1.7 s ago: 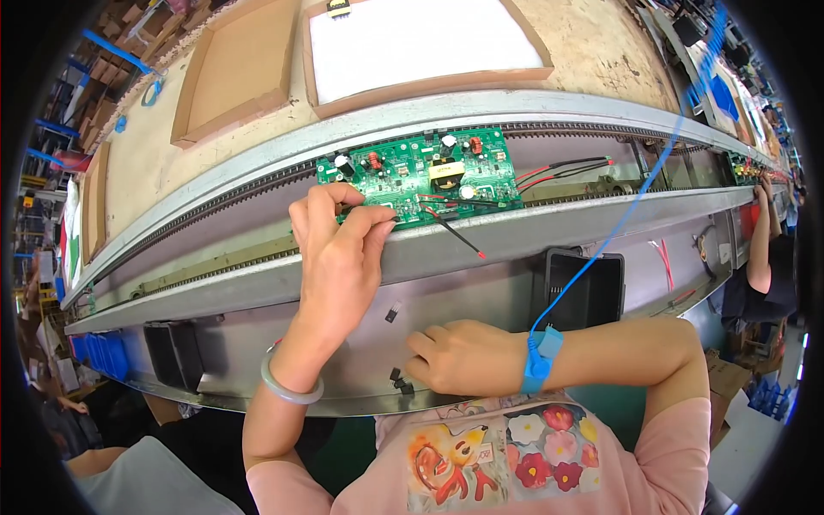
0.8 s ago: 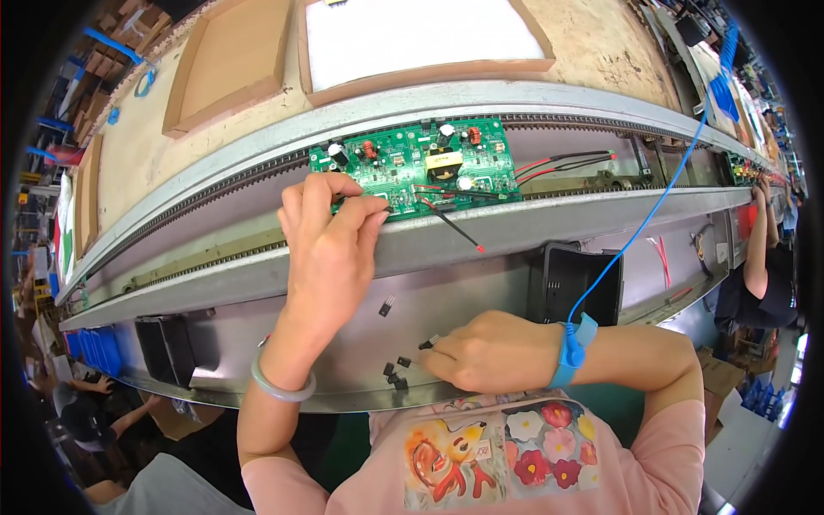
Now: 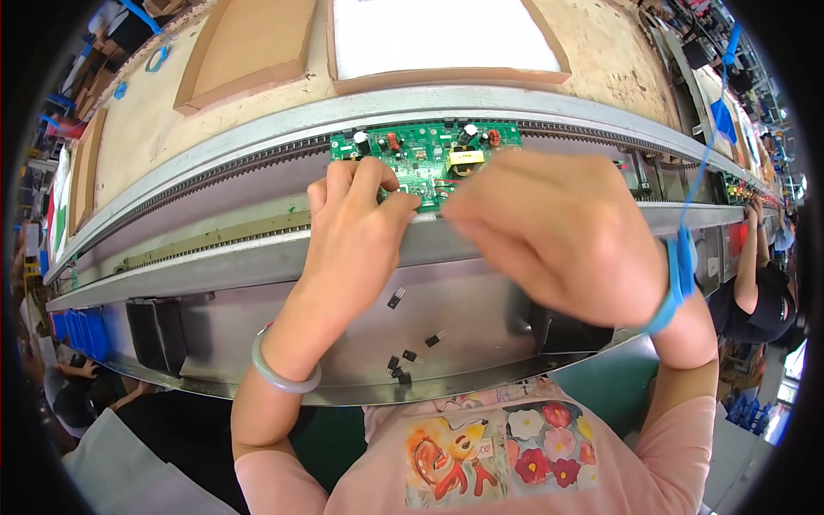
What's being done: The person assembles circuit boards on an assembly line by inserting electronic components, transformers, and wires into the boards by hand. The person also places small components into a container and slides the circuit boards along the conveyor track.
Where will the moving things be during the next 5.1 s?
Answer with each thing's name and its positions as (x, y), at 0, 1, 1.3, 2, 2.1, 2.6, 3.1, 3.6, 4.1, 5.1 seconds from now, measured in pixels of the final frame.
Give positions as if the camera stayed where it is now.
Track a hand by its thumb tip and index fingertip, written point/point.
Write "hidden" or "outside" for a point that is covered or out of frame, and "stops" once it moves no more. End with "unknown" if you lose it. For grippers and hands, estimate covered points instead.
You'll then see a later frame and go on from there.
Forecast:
small black transistor: (434, 340) (425, 331) (423, 328) (358, 244) (364, 230) hidden hidden hidden hidden hidden
left hand: (401, 225)/(405, 215) (432, 358)/(447, 337) (421, 343)/(429, 319) (351, 248)/(348, 228) (352, 240)/(351, 221) (375, 217)/(378, 206) (376, 224)/(385, 206) (382, 223)/(387, 210) (381, 225)/(387, 210) (382, 231)/(395, 212)
right hand: (485, 236)/(474, 220) (453, 186)/(455, 187) (453, 187)/(454, 187) (469, 260)/(464, 235) (451, 365)/(448, 339) (415, 347)/(415, 331) (471, 357)/(473, 342) (428, 184)/(436, 177) (420, 185)/(431, 180) (453, 192)/(431, 188)

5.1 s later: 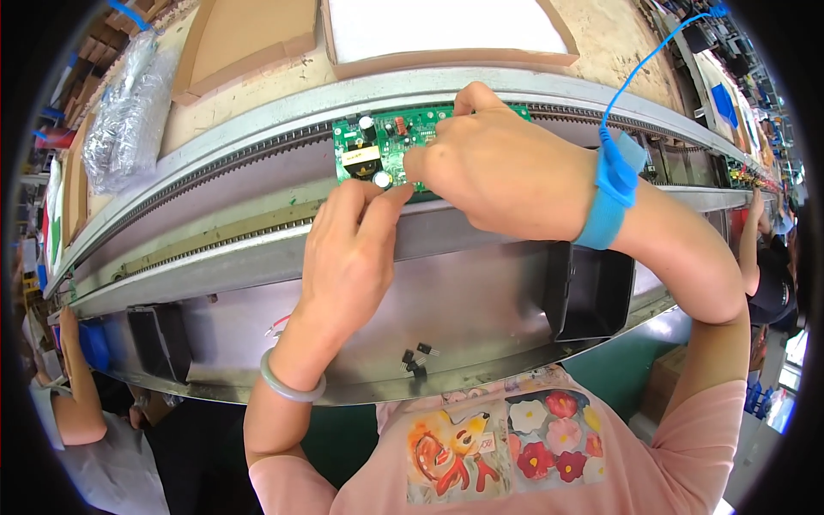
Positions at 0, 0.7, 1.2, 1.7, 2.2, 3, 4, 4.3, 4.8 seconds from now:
red wire with metal terminal: (664, 251) (664, 251) (664, 251) (664, 251) (657, 245) (553, 346) (418, 153) (441, 142) (464, 146)
red wire with metal terminal: hidden hidden hidden hidden hidden hidden (673, 276) (686, 258) (696, 246)
left hand: (388, 219)/(402, 199) (406, 371)/(427, 357) (423, 348)/(439, 325) (305, 212)/(311, 183) (312, 198)/(317, 165) (542, 355)/(556, 335) (417, 176)/(416, 160) (430, 157)/(428, 144) (437, 155)/(430, 145)
right hand: (462, 176)/(438, 173) (588, 309)/(589, 276) (584, 415)/(585, 387) (675, 317)/(682, 290) (665, 262)/(670, 247) (567, 345)/(568, 338) (676, 290)/(680, 278) (682, 270)/(682, 265) (695, 264)/(700, 254)

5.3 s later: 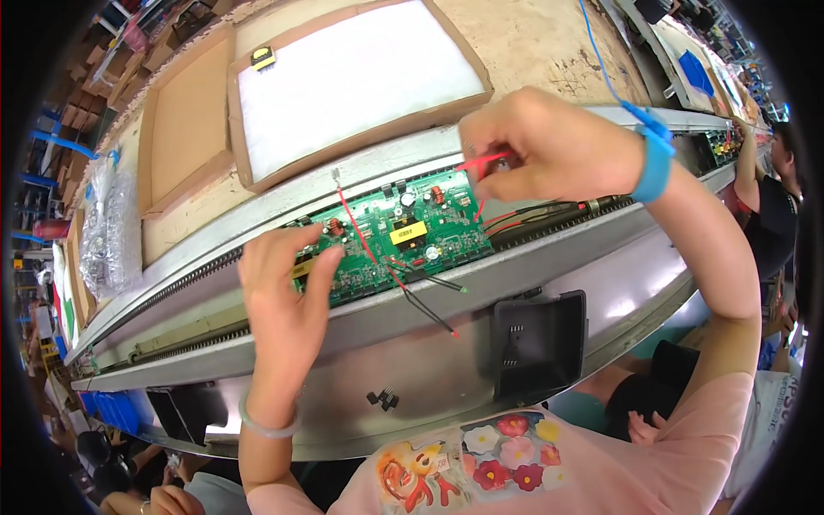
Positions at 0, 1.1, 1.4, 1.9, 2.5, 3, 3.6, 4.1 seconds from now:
green circuit board: (390, 236) (379, 240) (363, 251) (337, 266) (337, 266) (337, 266) (337, 266) (367, 252)
red wire with metal terminal: (355, 224) (355, 224) (355, 224) (355, 224) (355, 224) (355, 224) (355, 224) (373, 216)
red wire with metal terminal: (478, 196) (433, 164) (433, 164) (433, 164) (433, 164) (433, 164) (450, 178) (465, 190)
red wire with metal terminal: (487, 160) (474, 164) (344, 243) (334, 251) (334, 251) (335, 250) (363, 258) (364, 278)
left hand: (337, 256)/(323, 241) (287, 321)/(283, 310) (300, 314)/(296, 305) (301, 315)/(299, 304) unknown
right hand: (492, 190)/(495, 170) (500, 188)/(513, 167) (357, 253)/(346, 238) (340, 257)/(331, 245) (342, 253)/(334, 241) (340, 251)/(335, 239) (371, 253)/(365, 242) (497, 403)/(463, 382)

